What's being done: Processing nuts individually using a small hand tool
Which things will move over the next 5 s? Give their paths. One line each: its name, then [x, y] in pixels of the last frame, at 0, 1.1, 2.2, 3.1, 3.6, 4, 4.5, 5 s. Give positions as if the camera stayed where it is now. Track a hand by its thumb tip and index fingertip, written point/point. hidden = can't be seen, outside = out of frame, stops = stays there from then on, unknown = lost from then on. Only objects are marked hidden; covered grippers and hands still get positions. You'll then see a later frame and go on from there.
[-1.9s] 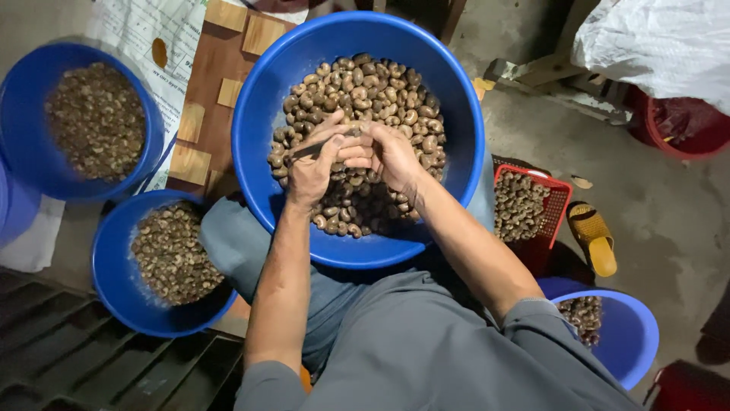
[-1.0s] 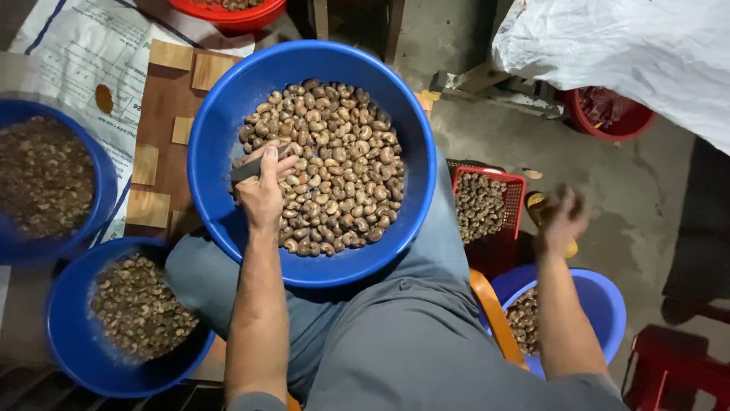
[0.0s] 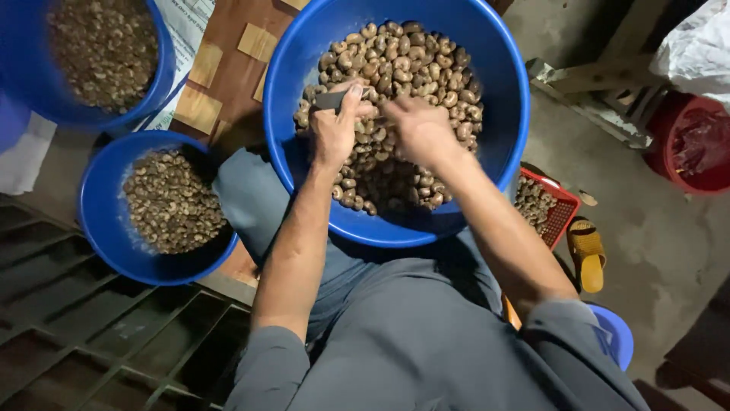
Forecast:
left hand: [358, 88]/[361, 81] [367, 92]/[371, 83] [365, 89]/[375, 77] [366, 87]/[373, 71] [375, 95]/[381, 83] stops
right hand: [390, 130]/[384, 105] [387, 96]/[379, 81] [378, 108]/[383, 83] [398, 89]/[382, 83] [383, 104]/[394, 80] [378, 108]/[392, 85] [376, 110]/[388, 91] [395, 89]/[380, 92]

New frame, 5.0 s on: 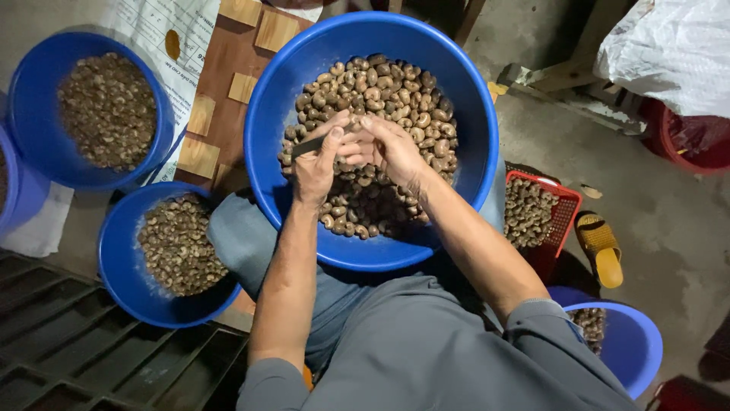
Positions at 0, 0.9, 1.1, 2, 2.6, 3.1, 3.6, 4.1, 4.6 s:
small dark knife: [313, 145] [307, 139] [311, 139] [329, 140] [329, 139] [323, 140] stops
right hand: [363, 121]/[352, 124] [410, 114]/[397, 113] [487, 139]/[483, 129] [621, 278]/[648, 282] [395, 141]/[383, 129] [370, 131]/[368, 115] [361, 137]/[365, 114] [358, 139]/[368, 120] [359, 139]/[376, 122]

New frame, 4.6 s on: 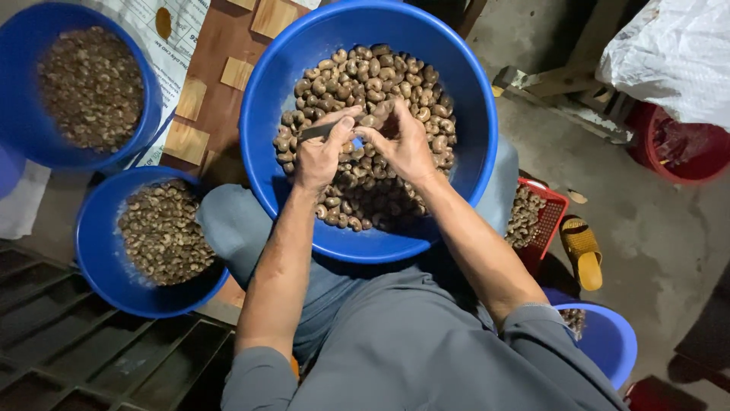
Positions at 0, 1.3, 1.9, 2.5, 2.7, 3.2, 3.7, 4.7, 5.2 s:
left hand: [349, 118]/[358, 111] [356, 123]/[363, 117] [356, 120]/[361, 111] [358, 123]/[365, 115] [350, 119]/[359, 110] [346, 114]/[353, 102] [333, 109]/[340, 104] [346, 119]/[349, 110] [333, 105]/[337, 101]
right hand: [361, 130]/[378, 113] [364, 137]/[377, 122] [364, 122]/[365, 111] [362, 129]/[362, 101] [363, 128]/[361, 104] [366, 127]/[357, 109] [456, 128]/[456, 108] [592, 214]/[622, 205] [360, 120]/[343, 95]

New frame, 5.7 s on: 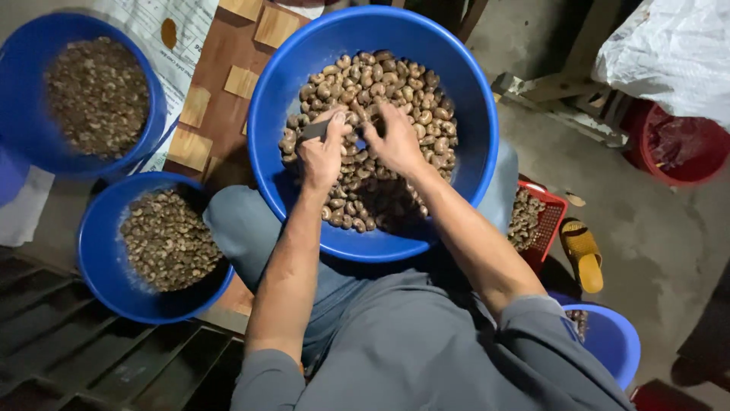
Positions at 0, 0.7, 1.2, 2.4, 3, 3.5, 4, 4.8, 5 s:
left hand: [337, 114]/[341, 107] [345, 117]/[353, 106] [350, 116]/[359, 110] [354, 117]/[358, 106] stops
right hand: [367, 128]/[374, 116] [361, 127]/[359, 104] [360, 133]/[365, 107] [363, 125]/[369, 113] [362, 126]/[372, 111] [361, 126]/[366, 106] stops

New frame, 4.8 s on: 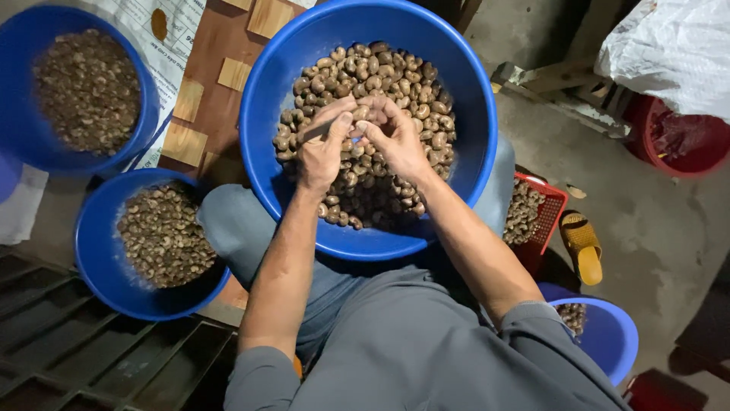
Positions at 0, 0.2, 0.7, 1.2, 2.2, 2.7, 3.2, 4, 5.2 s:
brown cashew nut: [360, 113] [362, 112] [412, 104] hidden hidden hidden hidden hidden hidden
brown cashew nut: hidden hidden hidden hidden hidden [403, 121] [363, 121] stops
right hand: [361, 123]/[360, 100] [360, 123]/[361, 100] [409, 116]/[415, 98] [624, 278]/[631, 278] [401, 138]/[393, 116] [394, 130]/[391, 116] [362, 125]/[366, 106] [365, 126]/[374, 111] [360, 127]/[361, 113]

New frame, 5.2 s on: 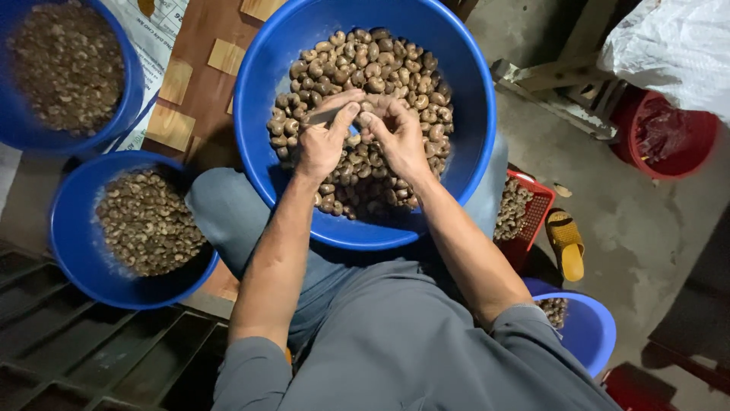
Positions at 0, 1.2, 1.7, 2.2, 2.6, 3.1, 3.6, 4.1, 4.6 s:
brown cashew nut: [366, 107] [393, 106] hidden hidden hidden hidden hidden hidden hidden
right hand: [361, 114]/[362, 100] [401, 119]/[389, 111] [614, 273]/[620, 277] [619, 294]/[614, 283] [416, 117]/[401, 101] [365, 119]/[369, 110] [357, 116]/[354, 99] [360, 117]/[367, 94] [360, 118]/[378, 104]

